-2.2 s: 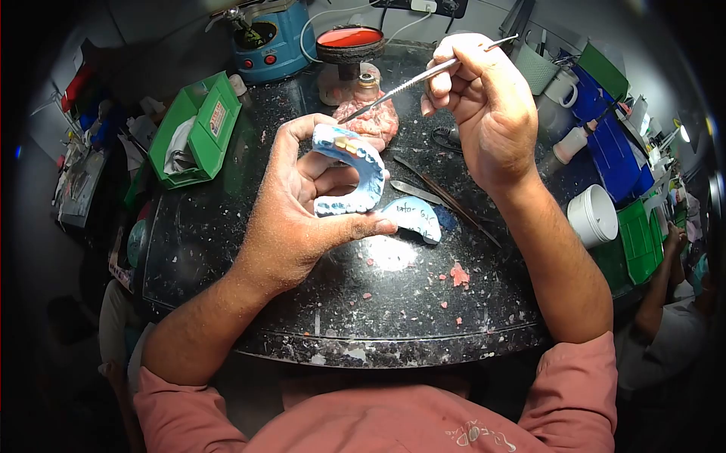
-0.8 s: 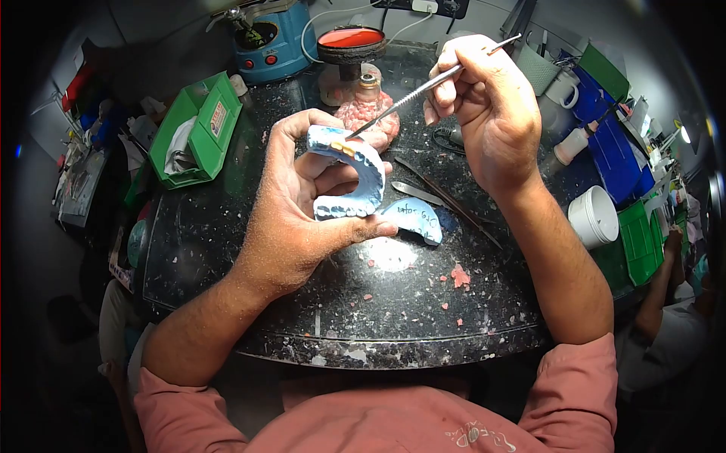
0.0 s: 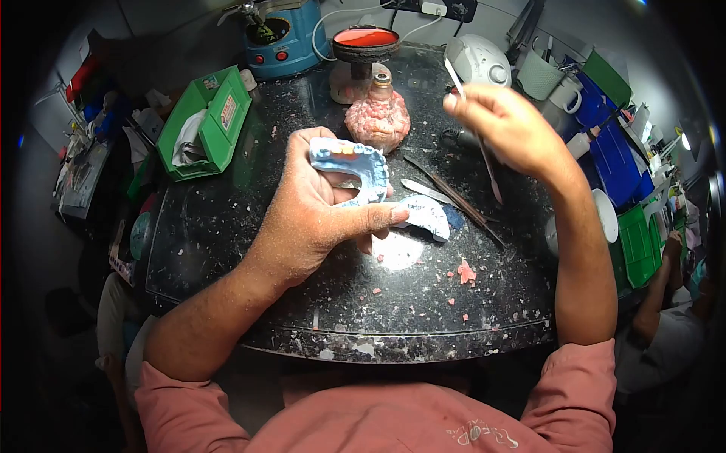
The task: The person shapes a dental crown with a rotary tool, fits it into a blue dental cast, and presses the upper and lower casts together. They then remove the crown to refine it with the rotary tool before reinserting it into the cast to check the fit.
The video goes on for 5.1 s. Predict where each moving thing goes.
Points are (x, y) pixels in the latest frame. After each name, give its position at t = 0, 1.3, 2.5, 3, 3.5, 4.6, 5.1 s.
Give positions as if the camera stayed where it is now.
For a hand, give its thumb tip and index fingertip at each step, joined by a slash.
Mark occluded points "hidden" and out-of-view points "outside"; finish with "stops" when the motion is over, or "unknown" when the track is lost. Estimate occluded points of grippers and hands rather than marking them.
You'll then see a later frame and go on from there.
blue horseshoe dental cast with crowns: (363, 168) (421, 211) (426, 210) (426, 212) (427, 217) (416, 199) (413, 201)
slim metal wax carving tool: (475, 130) (481, 197) stops
left hand: (393, 210)/(349, 137) (365, 199)/(438, 199) (353, 231)/(390, 210) (357, 234)/(404, 220) (360, 228)/(406, 220) (337, 165)/(432, 182) (367, 166)/(439, 173)
right hand: (455, 101)/(466, 119) (443, 208)/(449, 180) (416, 235)/(454, 169) (420, 234)/(451, 166) (425, 238)/(447, 184) (431, 209)/(429, 168) (429, 200)/(424, 182)

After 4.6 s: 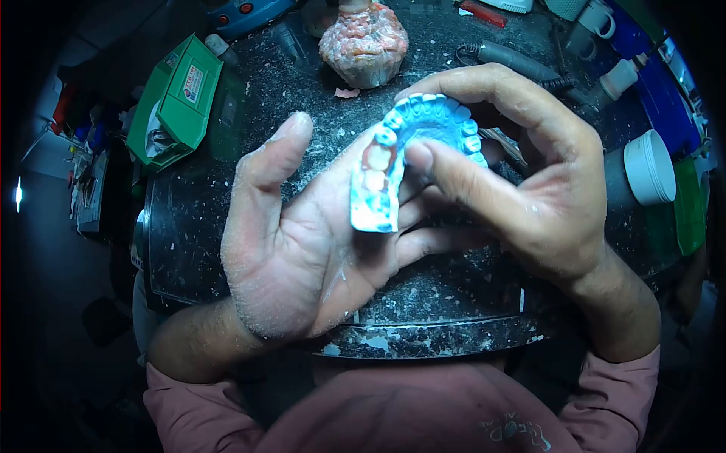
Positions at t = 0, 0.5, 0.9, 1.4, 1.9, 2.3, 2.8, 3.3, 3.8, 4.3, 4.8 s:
blue horseshoe dental cast with crowns: (414, 142) (409, 145) (335, 90) (517, 22) (515, 26) (497, 6) (477, 42) (410, 109) (393, 115) (388, 121) (410, 100)
small blue dental cast with handwriting: hidden hidden (447, 164) (447, 164) (424, 146) (375, 145) (350, 84) (326, 119) (315, 127) (307, 134) (337, 113)
left hand: (271, 112)/(443, 110) (316, 101)/(450, 94) (251, 74)/(368, 70) (372, 134)/(384, 108) (443, 164)/(426, 107) (337, 96)/(397, 101) (292, 91)/(356, 56) (413, 300)/(330, 8) (402, 300)/(304, 6) (398, 329)/(303, 9) (362, 227)/(303, 2)
right hand: (442, 157)/(429, 86) (436, 142)/(426, 111) (467, 83)/(463, 75) (540, 26)/(511, 21) (565, 23)/(487, 21) (581, 22)/outside (632, 95)/outside (427, 267)/(495, 18) (429, 269)/(453, 41) (428, 276)/(441, 35) (431, 260)/(451, 28)

